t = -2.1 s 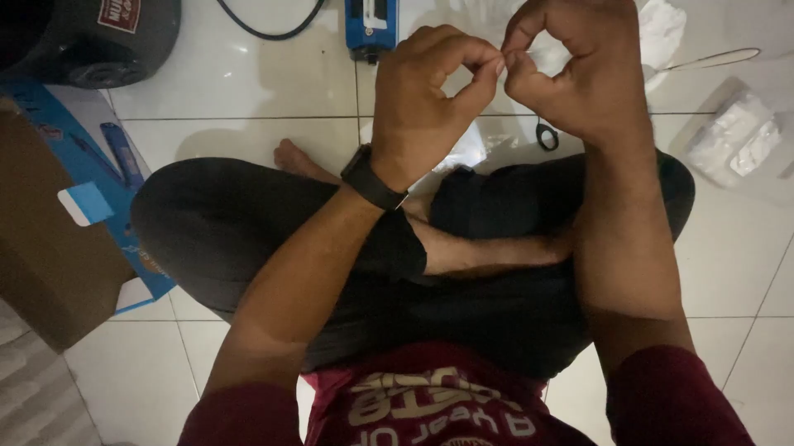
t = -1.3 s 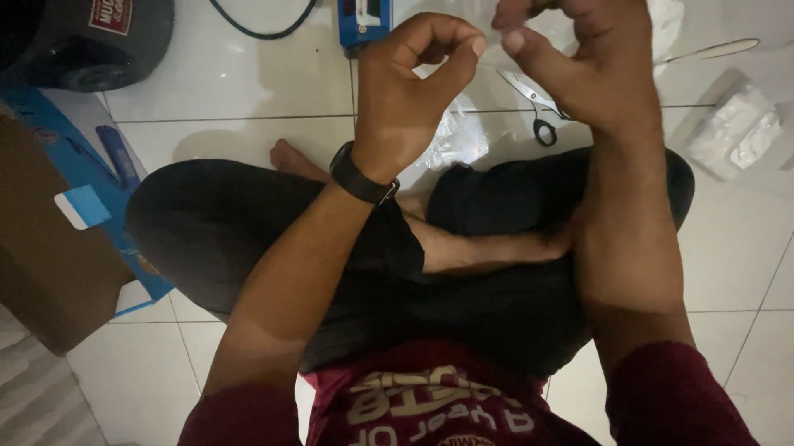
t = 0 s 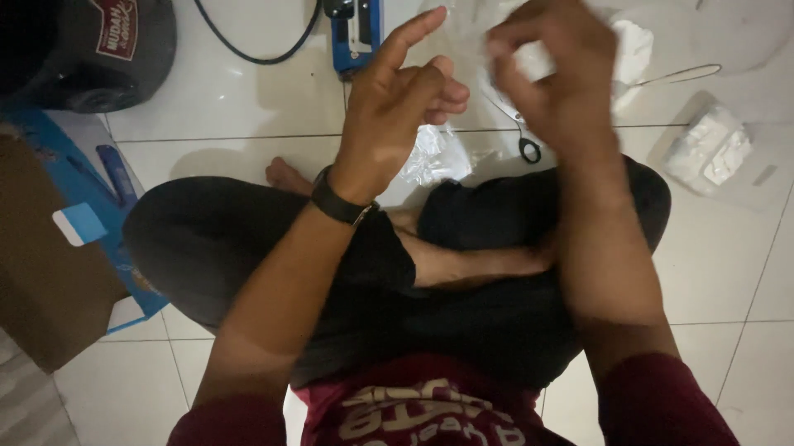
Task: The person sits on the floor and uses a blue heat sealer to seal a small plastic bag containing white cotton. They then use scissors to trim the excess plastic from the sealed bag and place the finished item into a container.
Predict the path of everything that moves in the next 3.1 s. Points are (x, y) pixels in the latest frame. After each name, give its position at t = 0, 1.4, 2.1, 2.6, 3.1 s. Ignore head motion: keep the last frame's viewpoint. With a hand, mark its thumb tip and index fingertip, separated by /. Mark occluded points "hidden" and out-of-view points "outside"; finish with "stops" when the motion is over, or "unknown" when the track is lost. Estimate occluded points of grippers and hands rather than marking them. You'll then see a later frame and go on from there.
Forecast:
small clear plastic bag: (471, 62) (384, 77) (383, 75) (364, 63) (372, 63)
left hand: (438, 64)/(446, 26) (365, 81)/(373, 72) (351, 69)/(354, 63) (333, 58)/(341, 56) (355, 63)/(359, 57)
right hand: (490, 40)/(492, 51) (403, 68)/(394, 64) (413, 84)/(390, 60) (387, 57)/(368, 50) (395, 52)/(385, 45)

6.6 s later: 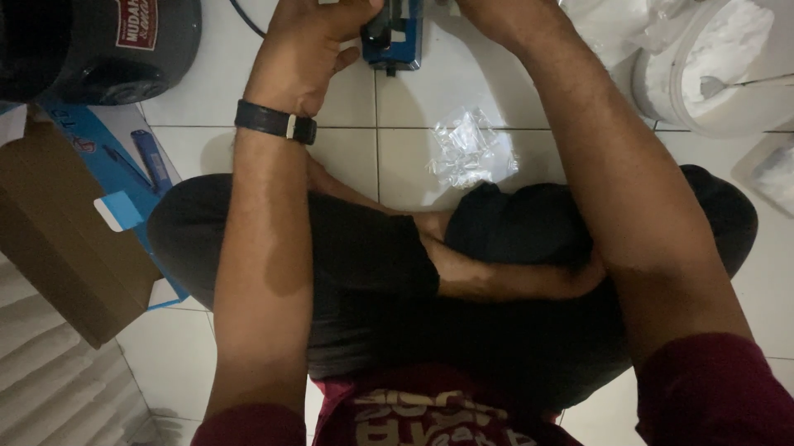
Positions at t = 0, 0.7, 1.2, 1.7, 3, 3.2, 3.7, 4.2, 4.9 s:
small clear plastic bag: hidden hidden outside (417, 2) (487, 140) (498, 155) (479, 151) (496, 116) (496, 114)
black-handled scissors: hidden hidden hidden (569, 132) (569, 132) (579, 139) (555, 112) (553, 112) (583, 170)
blue heat sealer: (392, 35) (392, 37) (388, 28) (375, 38) (352, 116) stops
left hand: (375, 8)/outside (384, 21)/outside (380, 16)/outside (361, 23)/(366, 10) (457, 158)/(481, 110) (469, 164)/(511, 131) (478, 139)/(502, 126) (483, 117)/(503, 81) (490, 124)/(510, 72)

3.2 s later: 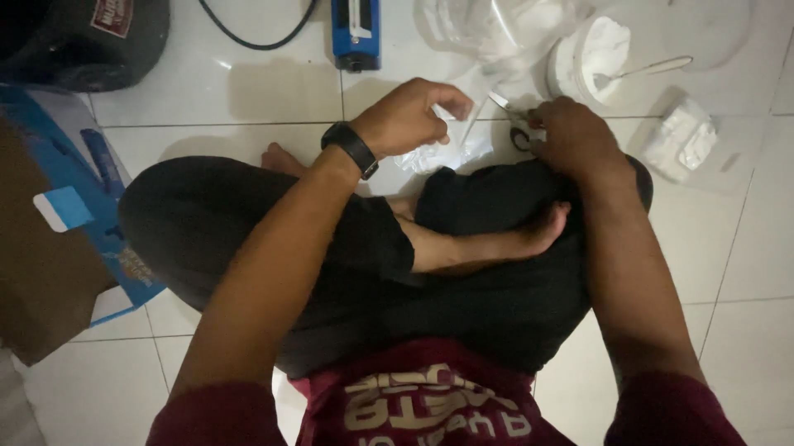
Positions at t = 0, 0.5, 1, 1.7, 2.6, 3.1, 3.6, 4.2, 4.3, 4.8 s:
small clear plastic bag: (463, 121) (452, 105) (464, 76) (463, 75) (472, 101) (474, 98) (483, 97) (488, 99) stops
black-handled scissors: (519, 120) (495, 107) (494, 105) (529, 130) (524, 104) (523, 101) (534, 92) stops
left hand: (439, 131)/(471, 102) (452, 93)/(469, 83) (453, 78)/(468, 45) (459, 84)/(472, 40) (476, 95)/(482, 87) (481, 90)/(476, 90) (492, 88)/(482, 87) (496, 95)/(496, 81) (496, 96)/(499, 80) (496, 99)/(496, 89)
right hand: (533, 144)/(532, 127) (505, 129)/(520, 107) (502, 124)/(512, 103) (562, 160)/(524, 126) (573, 121)/(518, 104) (574, 117)/(518, 105) (594, 104)/(526, 95) (602, 96)/(528, 96) stops

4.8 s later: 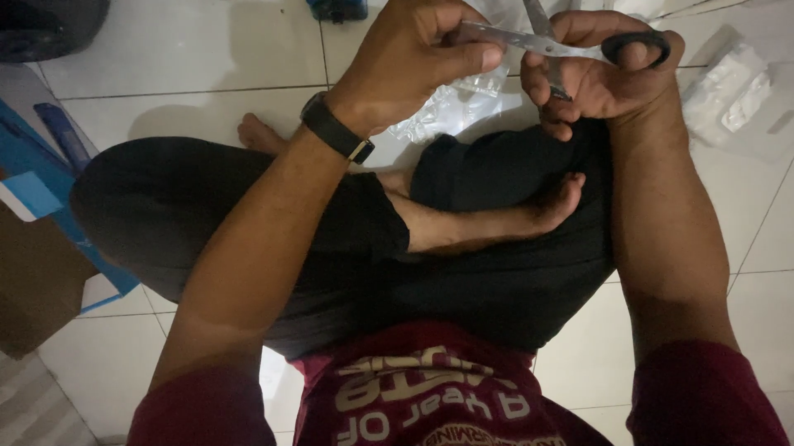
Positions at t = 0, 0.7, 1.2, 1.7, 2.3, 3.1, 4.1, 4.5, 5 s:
black-handled scissors: (553, 48) (549, 48) (549, 50) (542, 54) (545, 61) (538, 65) (531, 68) (523, 71) (516, 79)
left hand: (501, 58)/(502, 45) (499, 56)/(505, 38) (501, 58)/(506, 41) (499, 62)/(498, 46) (502, 69)/(496, 62) (497, 69)/(491, 66) (495, 74)/(495, 60) (501, 84)/(503, 62) (509, 93)/(497, 89)
right hand: (636, 58)/(541, 56) (630, 60)/(537, 63) (629, 60)/(537, 65) (617, 72)/(534, 66) (622, 73)/(531, 82) (608, 82)/(526, 86) (601, 87)/(522, 87) (591, 89)/(520, 81) (574, 97)/(520, 80)

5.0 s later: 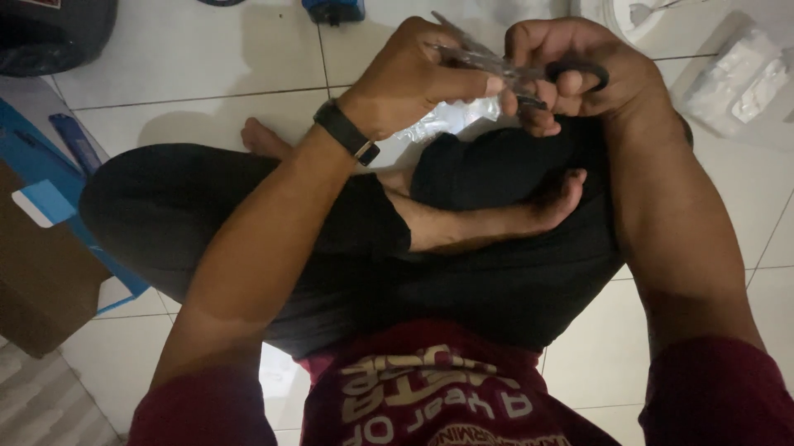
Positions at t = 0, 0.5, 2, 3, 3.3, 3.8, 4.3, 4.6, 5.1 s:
small clear plastic bag: (486, 67) (469, 18) (651, 165) (563, 12) (495, 19) (479, 50) (502, 7) (510, 30) outside
black-handled scissors: (511, 72) (547, 47) hidden (492, 60) stops
round tub of white powder: (623, 15) (623, 15) (623, 15) (623, 15) (623, 15) (623, 15) outside outside outside
left hand: (503, 87)/(491, 83) (468, 43)/(467, 15) (667, 166)/(608, 166) (560, 34)/outside (508, 22)/outside (498, 70)/(476, 33) (536, 21)/outside (544, 40)/outside outside
right hand: (569, 89)/(515, 73) (564, 101)/(537, 51) (680, 200)/(699, 149) (583, 26)/(590, 10) (522, 52)/(522, 35) outside (610, 32)/(613, 31) (600, 14)/(585, 3) outside

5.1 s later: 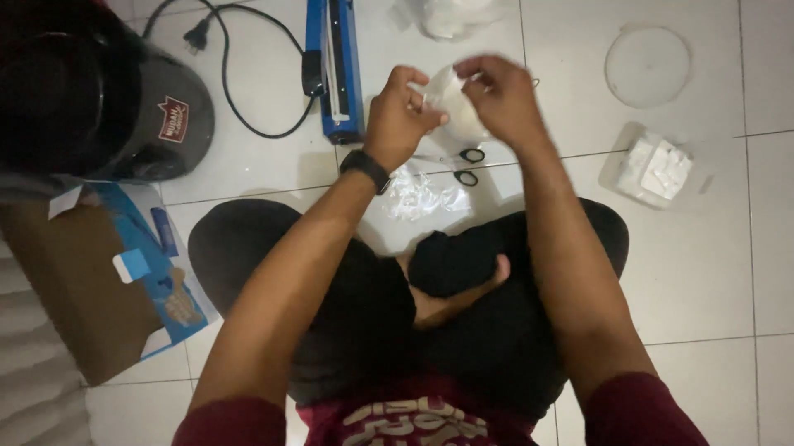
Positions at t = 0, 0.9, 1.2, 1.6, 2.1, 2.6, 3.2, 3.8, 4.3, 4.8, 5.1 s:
small clear plastic bag: (431, 98) (456, 79) (451, 80) (449, 81) (449, 83) (462, 77) (457, 85) (453, 94) stops
round tub of white powder: (464, 102) (472, 68) stops
metal spoon: (586, 113) (586, 113) (586, 113) (586, 113) (586, 113) (586, 113) (586, 113) (586, 113) (500, 93) (497, 94) (516, 73)
left hand: (445, 117)/(425, 86) (459, 91)/(443, 57) (456, 95)/(442, 58) (447, 97)/(445, 63) (445, 97)/(446, 65) (454, 82)/(458, 75) (451, 82)/(461, 79) (446, 79)/(457, 78) stops
right hand: (470, 88)/(454, 74) (462, 77)/(463, 69) (458, 78)/(455, 67) (453, 83)/(456, 70) (451, 89)/(455, 80) (471, 67)/(463, 79) (462, 76)/(448, 84) (539, 47)/(532, 56) (516, 83)/(515, 81) (508, 80)/(500, 93) (544, 55)/(529, 66)

